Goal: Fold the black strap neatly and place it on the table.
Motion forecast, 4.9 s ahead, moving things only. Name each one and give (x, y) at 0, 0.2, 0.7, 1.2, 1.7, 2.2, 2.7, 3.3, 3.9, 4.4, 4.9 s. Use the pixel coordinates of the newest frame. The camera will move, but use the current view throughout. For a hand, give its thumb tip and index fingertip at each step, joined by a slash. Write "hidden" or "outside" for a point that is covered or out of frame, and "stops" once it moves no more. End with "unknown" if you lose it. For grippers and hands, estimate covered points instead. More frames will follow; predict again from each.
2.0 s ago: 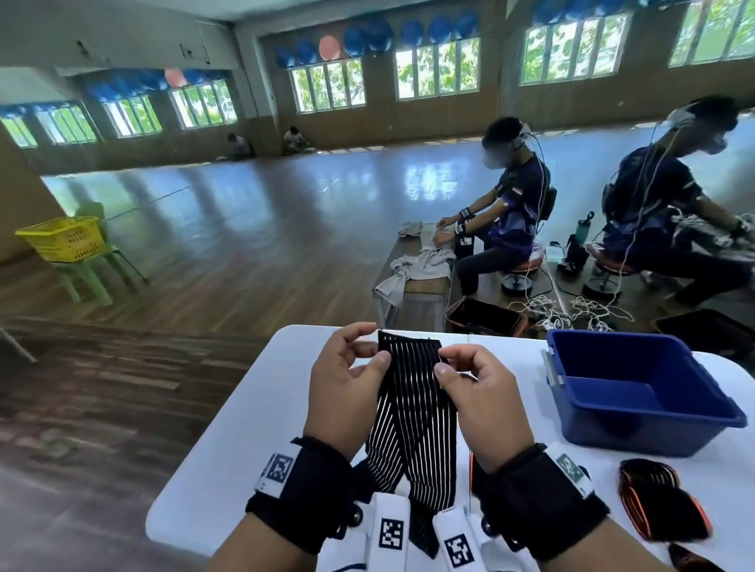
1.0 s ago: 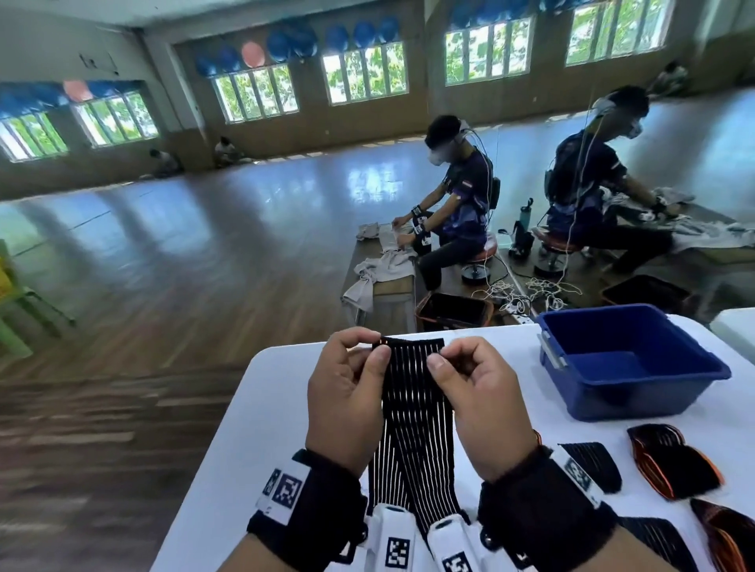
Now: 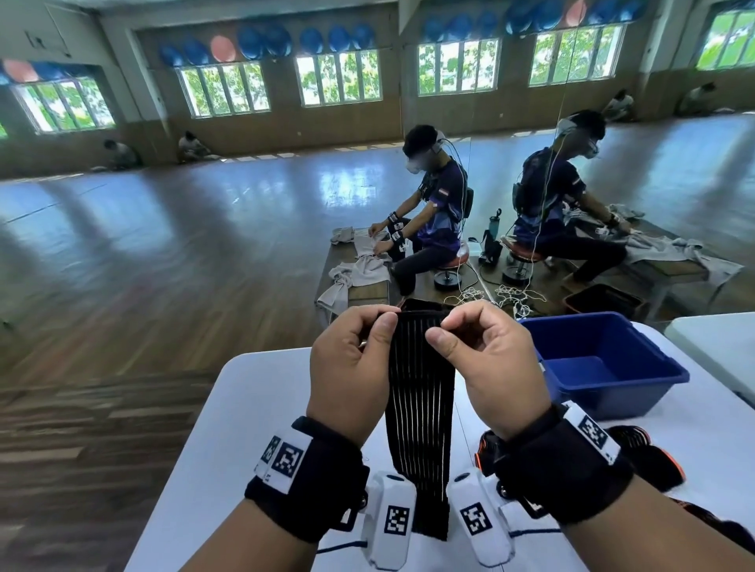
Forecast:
black strap with thin white stripes: (420, 422) (418, 425) (424, 422) (412, 393) (407, 474) (394, 482) (398, 479) (393, 471) (396, 479) (395, 474) (403, 488)
left hand: (387, 314)/(397, 315) (380, 314)/(394, 318) (412, 379)/(414, 352) (386, 350)/(383, 309) (367, 377)/(374, 353) (371, 408)/(374, 383) (380, 404)/(375, 381) outside/(377, 557) outside outside/(384, 548) (390, 571)/(389, 554)
right hand: (427, 334)/(443, 331) (425, 335)/(439, 331) (433, 319)/(443, 315) (422, 459)/(412, 441) (437, 569)/(424, 517) outside/(436, 558) outside/(440, 564) outside/(437, 568) outside (426, 569)/outside (424, 560)/outside

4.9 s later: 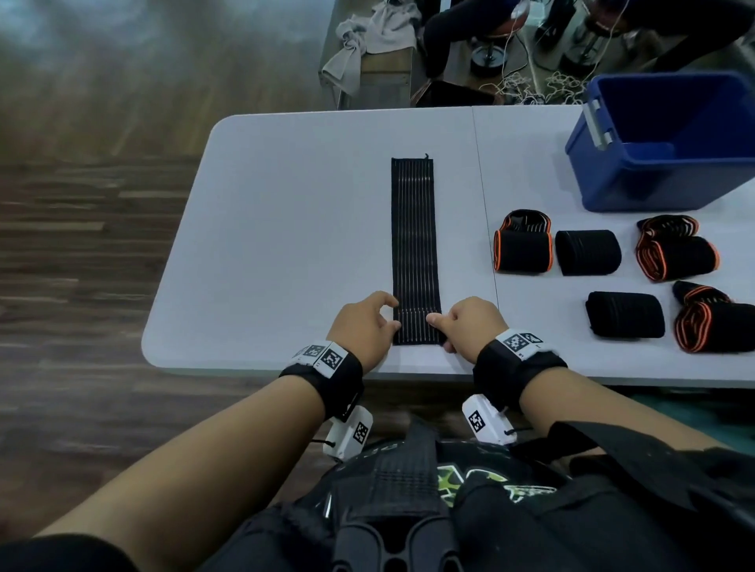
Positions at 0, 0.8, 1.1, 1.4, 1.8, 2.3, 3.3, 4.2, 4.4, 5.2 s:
black strap with thin white stripes: (415, 254) (413, 255) (416, 247) (417, 255) (412, 257) (414, 254) (432, 271) (436, 270) (435, 272) (430, 283)
left hand: (396, 317)/(396, 305) (410, 343)/(406, 322) (405, 314)/(403, 301) (399, 308)/(392, 298) (399, 309)/(403, 297) (400, 314)/(402, 293) (411, 309)/(403, 295) (414, 315)/(415, 290) (418, 303)/(409, 288) (426, 312)/(416, 286)
right hand: (428, 312)/(448, 342) (432, 343)/(427, 315) (441, 316)/(437, 305) (440, 309)/(447, 289) (435, 308)/(437, 293) (432, 316)/(435, 316) (439, 307)/(462, 317) (449, 315)/(449, 319) (452, 301)/(464, 324) (442, 316)/(456, 296)

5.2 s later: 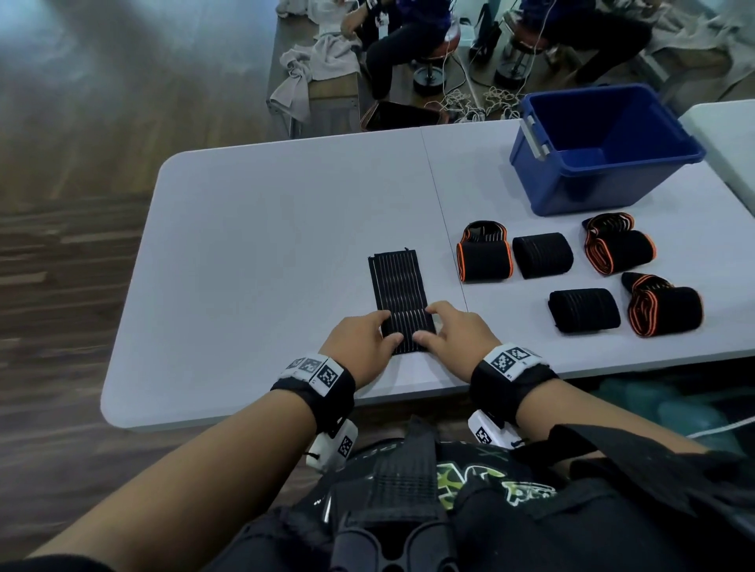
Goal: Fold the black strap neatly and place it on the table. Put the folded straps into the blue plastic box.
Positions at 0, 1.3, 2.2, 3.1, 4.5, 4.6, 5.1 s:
black strap with thin white stripes: (401, 302) (400, 302) (400, 311) (486, 342) (511, 314) stops
left hand: (401, 331)/(387, 306) (385, 306)/(376, 332) (389, 318)/(387, 280) (460, 326)/(461, 321) (571, 171)/(556, 151) (578, 154)/(559, 134) (567, 138)/(545, 117)
right hand: (417, 333)/(428, 311) (416, 302)/(432, 319) (412, 334)/(402, 297) (498, 345)/(510, 330) (685, 344)/(650, 278) (695, 335)/(650, 280) (678, 325)/(640, 285)

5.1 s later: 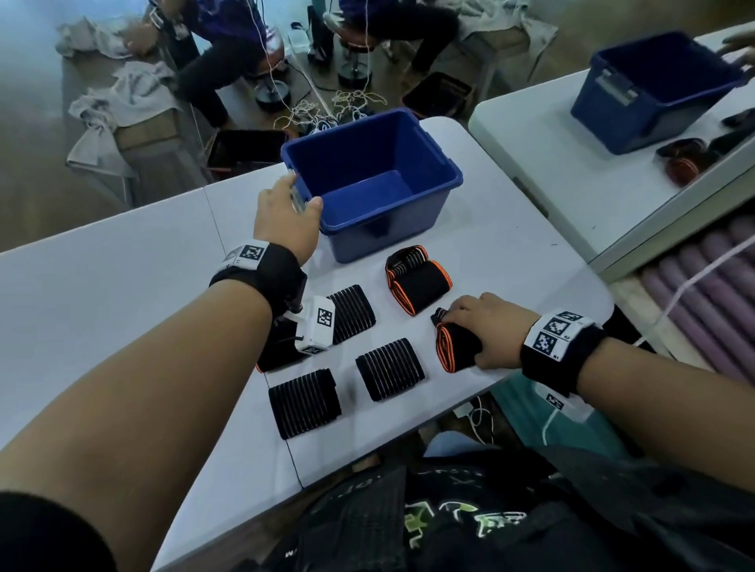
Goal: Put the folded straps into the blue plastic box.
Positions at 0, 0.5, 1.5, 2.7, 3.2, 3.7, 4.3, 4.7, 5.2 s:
folded black strap with orange edges: (458, 343) (448, 334) (352, 191) (348, 227) (350, 231) stops
left hand: (317, 196)/(295, 174) (317, 202)/(300, 190) (317, 223)/(302, 205) stops
right hand: (477, 357)/(442, 319) (460, 344)/(442, 325) (354, 198)/(353, 190) (352, 246)/(343, 237) (358, 223)/(343, 224) (355, 210)/(333, 205) (436, 276)/(395, 253) (425, 294)/(388, 273) (435, 272)/(405, 267)

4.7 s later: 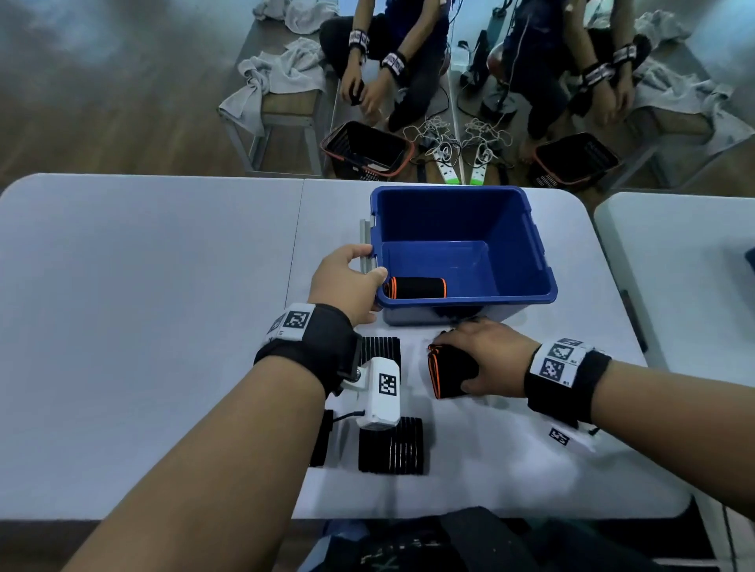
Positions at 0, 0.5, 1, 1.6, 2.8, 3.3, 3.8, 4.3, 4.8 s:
folded black strap with orange edges: (452, 369) (466, 368) (433, 240) (411, 264) stops
folded black striped strap: (392, 448) (392, 448) (392, 448) (392, 448) (389, 444) (394, 439) (495, 304) (481, 267) (472, 286)
right hand: (462, 388)/(434, 344) (480, 380)/(450, 357) (433, 251)/(414, 225) (407, 271)/(402, 244) (405, 462)/(389, 415) (409, 459)/(397, 416) (506, 303)/(485, 294) (493, 260)/(482, 258) (487, 292)/(477, 273)

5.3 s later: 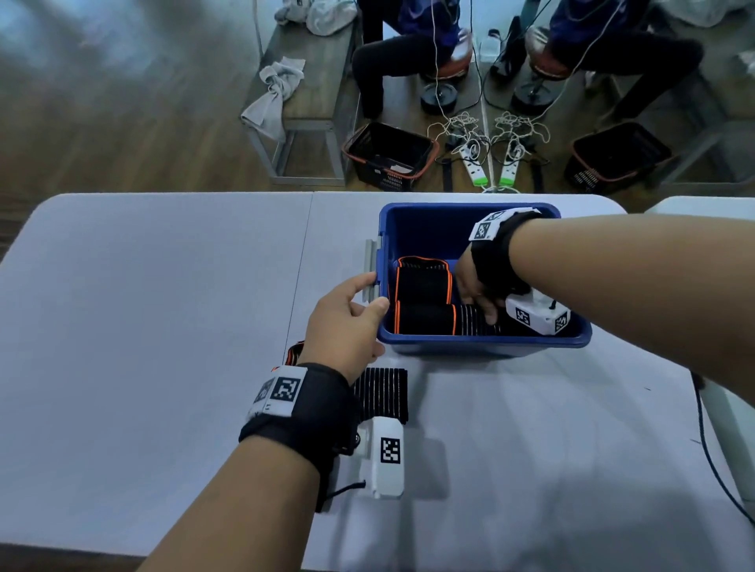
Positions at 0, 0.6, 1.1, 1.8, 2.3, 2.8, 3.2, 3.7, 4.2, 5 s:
folded black striped strap: (381, 394) (381, 394) (373, 398) (394, 434) (394, 441) (405, 438) (490, 268) (477, 271) (481, 284) (477, 286)
left hand: (378, 297)/(376, 272) (392, 301)/(378, 261) (392, 287)/(382, 240) (391, 287)/(377, 239) (391, 285)/(378, 238) (389, 287)/(379, 242) (389, 288)/(380, 242) (392, 286)/(379, 237) (391, 283)/(380, 236) (388, 285)/(385, 239)
right hand: (488, 316)/(479, 300) (473, 303)/(476, 276) (389, 416)/(372, 384) (395, 460)/(393, 419) (396, 466)/(389, 423) (403, 469)/(397, 394) (503, 269)/(498, 260) (480, 279)/(480, 257) (497, 281)/(489, 272) (488, 273)/(497, 251)

